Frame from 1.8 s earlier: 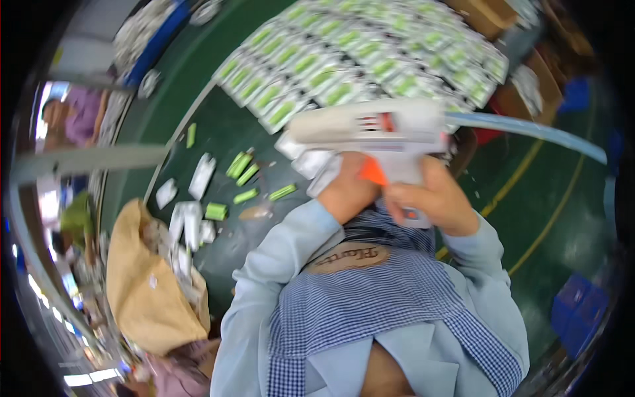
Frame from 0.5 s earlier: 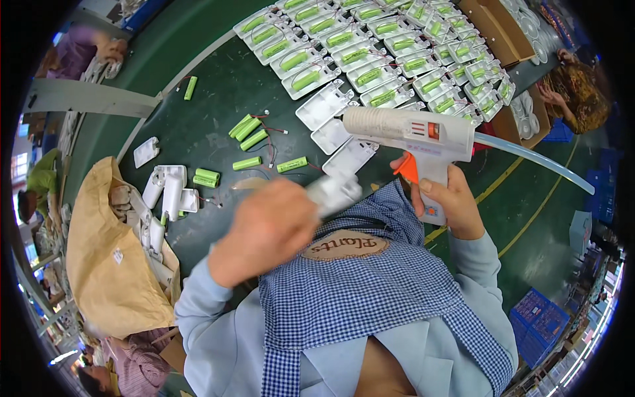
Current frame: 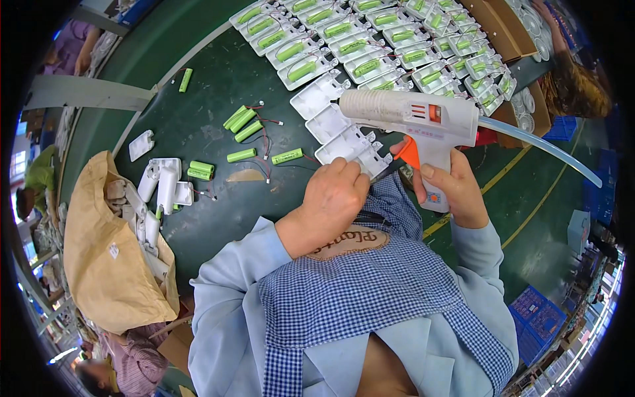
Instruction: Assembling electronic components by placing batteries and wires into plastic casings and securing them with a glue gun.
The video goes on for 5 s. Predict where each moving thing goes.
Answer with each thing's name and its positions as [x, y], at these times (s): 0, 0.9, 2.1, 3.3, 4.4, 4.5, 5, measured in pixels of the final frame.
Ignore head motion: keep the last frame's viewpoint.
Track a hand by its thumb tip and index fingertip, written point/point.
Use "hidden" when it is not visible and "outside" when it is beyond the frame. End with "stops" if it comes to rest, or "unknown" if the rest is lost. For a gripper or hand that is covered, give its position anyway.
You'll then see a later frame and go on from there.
white hot glue gun with orange trigger: [429, 124] [424, 123] [423, 130] [413, 113] [403, 119] [403, 119] [409, 119]
green battery with wires: [186, 80] [186, 80] [186, 80] [209, 86] [205, 97] [204, 95] [308, 91]
left hand: [360, 194]/[361, 187] outside/[421, 379] [421, 360]/[450, 364] [208, 95]/[198, 90] [204, 82]/[204, 78] [204, 81]/[203, 78] [312, 76]/[312, 71]
right hand: [423, 167]/[408, 146] [421, 168]/[403, 146] [421, 176]/[402, 153] [408, 159]/[403, 148] [397, 160]/[395, 159] [396, 160]/[394, 158] [404, 162]/[394, 150]

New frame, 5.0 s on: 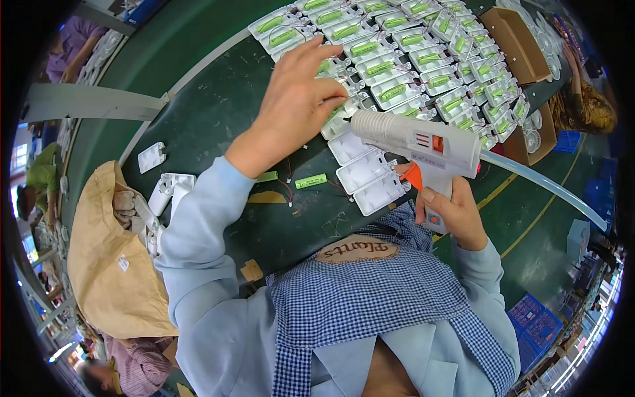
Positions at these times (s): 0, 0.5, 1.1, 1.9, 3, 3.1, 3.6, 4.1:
white hot glue gun with orange trigger: [432, 149] [432, 158] [434, 152] [430, 140] [435, 147] [439, 152] [379, 133] [389, 142]
left hand: [340, 99]/[340, 94] [349, 111]/[351, 110] [319, 145]/[332, 126] [263, 161]/[260, 143] [261, 154]/[258, 134] [261, 154]/[258, 132] [454, 211]/[499, 182] [467, 221]/[497, 202]
right hand: [425, 192]/[414, 177] [425, 199]/[414, 174] [426, 195]/[416, 169] [418, 183]/[412, 177] [425, 187]/[414, 176] [427, 192]/[415, 179] [410, 200]/[404, 187] [419, 197]/[423, 171]

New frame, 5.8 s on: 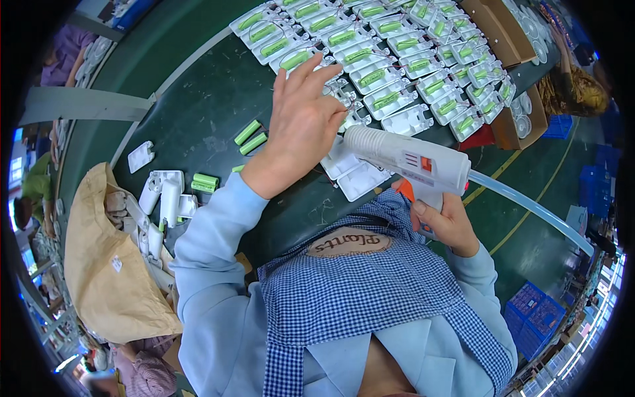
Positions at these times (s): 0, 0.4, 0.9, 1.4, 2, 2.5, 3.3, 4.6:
white hot glue gun with orange trigger: [419, 167] [422, 169] [426, 163] [428, 165] [419, 168] [437, 180] [455, 176] [458, 169]
green battery with wires: [247, 132] [247, 132] [248, 131] [250, 130] [241, 118] [287, 117] [388, 124] [405, 126]
left hand: [340, 116]/[337, 115] [345, 121]/[345, 117] [278, 112]/[284, 103] [244, 140]/[246, 127] [240, 127]/[240, 112] [218, 117]/[217, 108] [388, 104]/[397, 101] [383, 131]/[392, 127]
right hand: [415, 207]/[407, 170] [416, 210]/[410, 172] [417, 201]/[408, 182] [416, 202]/[409, 190] [412, 205]/[405, 183] [426, 214]/[423, 179] [445, 207]/[439, 194] [446, 200]/[440, 182]

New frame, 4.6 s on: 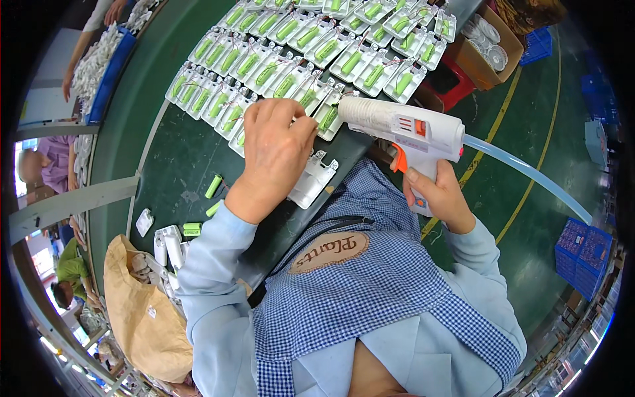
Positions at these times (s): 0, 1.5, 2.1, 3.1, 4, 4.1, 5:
white hot glue gun with orange trigger: [413, 134] [424, 133] [430, 129] [435, 139] [436, 158] stops
white plastic casing: [313, 182] [313, 182] [313, 182] [352, 135] [357, 124] stops
green battery with wires: [213, 186] [213, 186] [213, 186] [213, 186] [213, 184] [213, 185] [243, 175]
left hand: [310, 132]/[313, 125] [220, 202]/[217, 196] [191, 235]/[190, 228] [343, 169]/[343, 166] [213, 188]/[209, 176] [213, 189]/[208, 176] [232, 159]/[239, 150]
right hand: [408, 173]/[400, 155] [418, 172]/[406, 155] [425, 167]/[411, 150] [428, 175]/[415, 152] [432, 194]/[425, 178] [433, 193]/[426, 179] [432, 193]/[421, 173]

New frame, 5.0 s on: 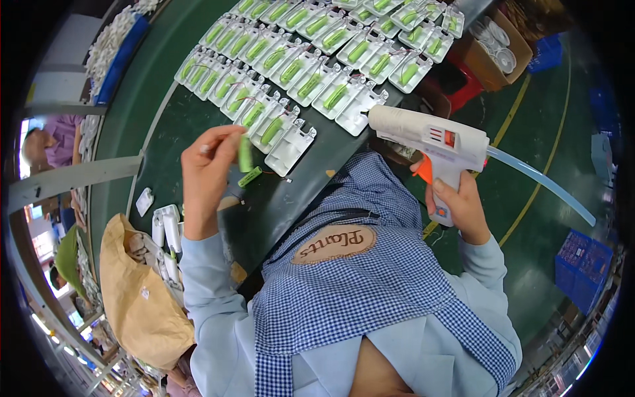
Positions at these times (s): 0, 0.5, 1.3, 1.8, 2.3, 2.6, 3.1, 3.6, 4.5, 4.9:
white hot glue gun with orange trigger: [440, 145] [439, 147] [440, 142] [442, 143] [446, 147] [449, 145] [403, 166] [377, 164] [384, 167] [387, 164]
green battery with wires: [245, 154] [289, 135] [359, 110] stops
green battery with wires: [250, 177] [250, 177] [250, 177] [250, 177] [250, 177] [250, 177] [234, 176] [236, 173] [290, 150] [286, 151]
left hand: [236, 137]/[243, 130] [355, 100]/[361, 95] [340, 96]/[354, 85] [298, 102]/[307, 92] [201, 153]/[198, 145] [244, 186]/[242, 173] [238, 179]/[242, 165] [242, 172]/[241, 166] [296, 141]/[299, 135] [281, 141]/[285, 132]
right hand: [435, 183]/[424, 164] [433, 185]/[422, 166] [434, 181]/[423, 162] [434, 180]/[424, 167] [440, 183]/[428, 162] [442, 180]/[430, 161] [400, 207]/[390, 180] [378, 202]/[369, 181] [383, 208]/[373, 177] [384, 205]/[376, 181]

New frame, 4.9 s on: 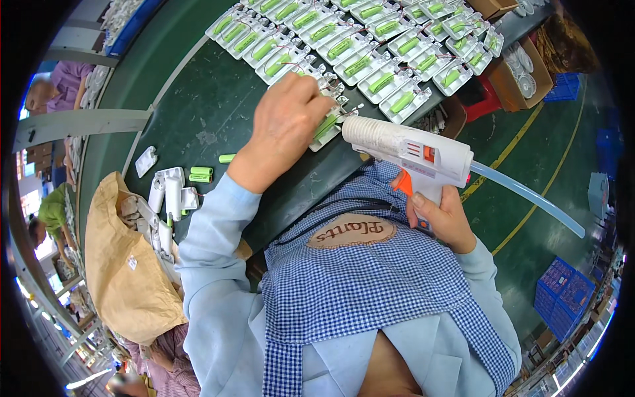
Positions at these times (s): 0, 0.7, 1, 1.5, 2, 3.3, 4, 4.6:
white hot glue gun with orange trigger: [420, 159] [417, 155] [428, 153] [421, 147] [424, 148] [425, 150] [425, 151] [432, 148]
white plastic casing: [173, 198] [173, 198] [173, 198] [168, 184] hidden hidden [166, 153] [349, 143]
white plastic casing: [174, 174] [174, 174] [174, 174] [176, 173] [192, 135] stops
white plastic casing: [157, 194] [157, 194] [159, 181] [164, 158] [171, 131] stops
left hand: [318, 115]/[325, 106] [221, 164]/[220, 153] [158, 186]/[156, 181] [179, 189]/[177, 164] [180, 155]/[185, 128] [192, 168]/[185, 181] [180, 178]/[179, 179] [345, 166]/[339, 165]
right hand: [412, 198]/[405, 173] [413, 193]/[405, 182] [422, 194]/[410, 184] [418, 187]/[408, 172] [419, 188]/[407, 170] [419, 191]/[408, 170] [423, 189]/[409, 168] [430, 189]/[414, 163]

